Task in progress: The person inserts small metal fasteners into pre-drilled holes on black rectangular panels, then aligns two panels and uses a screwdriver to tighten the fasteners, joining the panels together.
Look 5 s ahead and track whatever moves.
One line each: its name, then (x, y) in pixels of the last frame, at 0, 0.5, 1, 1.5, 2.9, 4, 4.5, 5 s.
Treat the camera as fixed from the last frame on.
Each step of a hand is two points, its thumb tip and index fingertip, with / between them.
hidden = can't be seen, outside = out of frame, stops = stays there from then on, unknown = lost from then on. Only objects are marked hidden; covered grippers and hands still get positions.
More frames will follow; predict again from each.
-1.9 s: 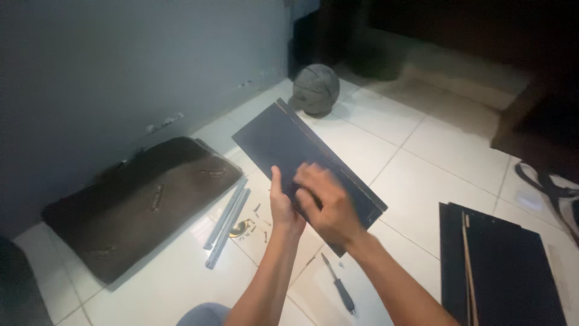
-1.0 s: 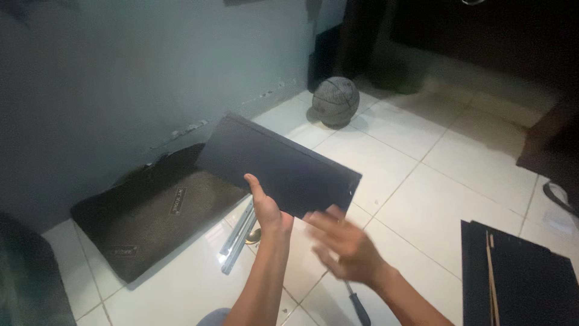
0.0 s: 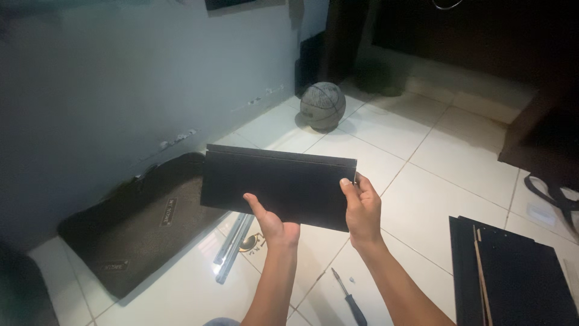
small black rectangular panel: (279, 187) (279, 184) (277, 183) (263, 192) (295, 176) (321, 211) (337, 229) (365, 225)
left hand: (243, 197)/(269, 177) (244, 196)/(269, 175) (244, 197)/(265, 177) (227, 205)/(250, 180) (279, 183)/(221, 193) (267, 195)/(260, 209) (265, 217)/(281, 230) (303, 225)/(317, 229)
right hand: (344, 180)/(341, 171) (352, 178)/(345, 182) (354, 176)/(344, 186) (326, 183)/(323, 168) (373, 180)/(362, 178) (370, 194)/(382, 199) (413, 213)/(397, 217) (387, 233)/(387, 229)

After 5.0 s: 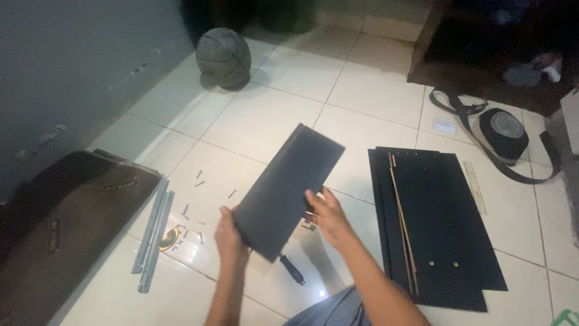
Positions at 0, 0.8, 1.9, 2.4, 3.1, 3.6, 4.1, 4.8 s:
small black rectangular panel: (287, 190) (289, 196) (270, 193) (260, 202) (244, 197) (236, 196) (232, 188) (199, 203)
left hand: (220, 209)/(241, 207) (264, 210)/(276, 218) (257, 197)/(262, 214) (244, 207)/(251, 218) (232, 210)/(235, 220) (215, 213)/(231, 218) (208, 211)/(233, 208) (184, 213)/(225, 198)
right hand: (309, 193)/(311, 187) (333, 196)/(324, 204) (317, 233)/(316, 219) (315, 231)/(316, 226) (324, 222)/(324, 225) (307, 218)/(298, 215) (263, 217)/(263, 222) (221, 259)/(230, 231)

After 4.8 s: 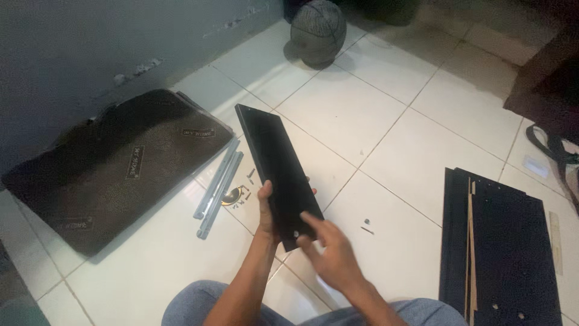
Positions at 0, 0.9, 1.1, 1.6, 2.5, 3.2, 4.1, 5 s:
small black rectangular panel: (280, 175) (295, 162) (290, 159) (288, 159) (289, 160) (287, 159) (290, 156) (279, 151)
round metal cam lock fastener: hidden hidden hidden hidden (372, 192) (352, 194) (345, 183) (343, 189)
left hand: (267, 181)/(303, 177) (292, 183)/(296, 181) (286, 180)/(291, 176) (287, 182)/(288, 179) (287, 183)/(289, 180) (288, 183)/(290, 181) (293, 185)/(295, 181) (288, 181)/(292, 177)
right hand: (296, 238)/(305, 212) (370, 197)/(349, 207) (358, 211)/(349, 207) (360, 198)/(350, 193) (373, 195)/(365, 184) (359, 193)/(346, 190) (348, 184)/(341, 181) (350, 189)/(342, 185)

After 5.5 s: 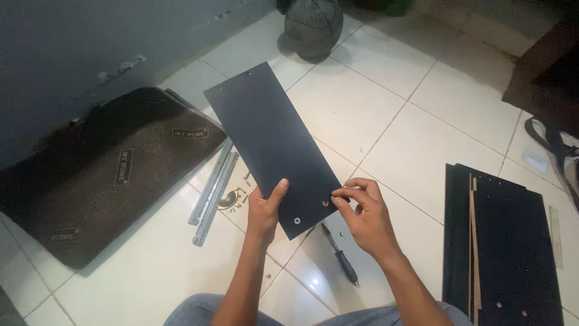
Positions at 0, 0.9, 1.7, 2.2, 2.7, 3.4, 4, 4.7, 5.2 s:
small black rectangular panel: (273, 149) (276, 151) (278, 153) (273, 151) (271, 148) (270, 145) (270, 145) (265, 146) (256, 144)
round metal cam lock fastener: (333, 197) (327, 204) (325, 205) (349, 190) (343, 194) hidden hidden hidden hidden
left hand: (284, 181)/(288, 177) (287, 184)/(288, 180) (285, 184)/(289, 180) (281, 182)/(284, 173) (280, 181)/(284, 173) (281, 182)/(284, 174) (282, 183)/(284, 175) (276, 179)/(279, 173) (269, 178)/(273, 169)
right hand: (336, 201)/(334, 194) (327, 208)/(325, 206) (326, 211)/(325, 206) (354, 195)/(354, 186) (341, 201)/(343, 191) (326, 204)/(334, 193) (320, 197)/(326, 205) (318, 196)/(325, 199) (361, 184)/(353, 172)

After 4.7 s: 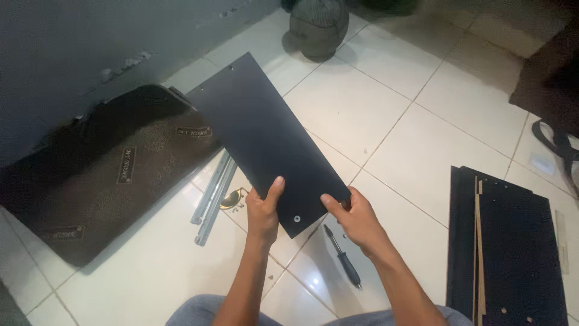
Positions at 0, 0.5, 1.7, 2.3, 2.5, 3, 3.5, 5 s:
right hand: (322, 197)/(329, 199) (366, 185)/(358, 173) (323, 201)/(325, 194) (326, 200)/(327, 193) (322, 206)/(325, 192) (328, 200)/(350, 171) (334, 192)/(329, 181) (329, 192)/(329, 181)

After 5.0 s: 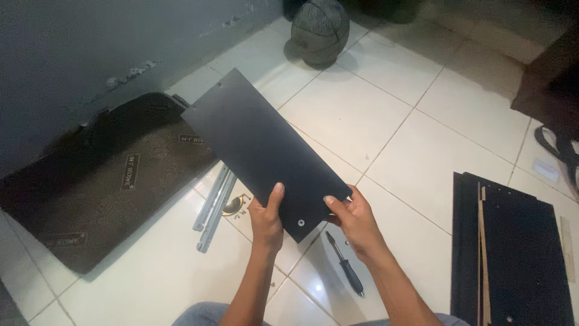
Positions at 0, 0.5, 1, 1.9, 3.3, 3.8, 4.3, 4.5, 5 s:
small black rectangular panel: (268, 154) (266, 153) (266, 151) (264, 154) (282, 171) (294, 173) (344, 180) (382, 181) (413, 203)
round metal cam lock fastener: hidden (326, 200) (329, 201) (329, 201) hidden hidden (371, 237) (393, 237) (418, 252)
left hand: (279, 187)/(282, 179) (278, 189)/(280, 180) (283, 190)/(284, 182) (281, 190)/(282, 182) (286, 193)/(292, 186) (294, 193)/(297, 186) (339, 211)/(328, 200) (373, 218)/(362, 198) (400, 230)/(390, 215)
right hand: (328, 198)/(328, 187) (328, 201)/(327, 196) (330, 201)/(332, 202) (332, 202)/(335, 184) (337, 202)/(343, 188) (343, 204)/(343, 197) (386, 219)/(371, 212) (413, 224)/(399, 214) (455, 243)/(452, 242)

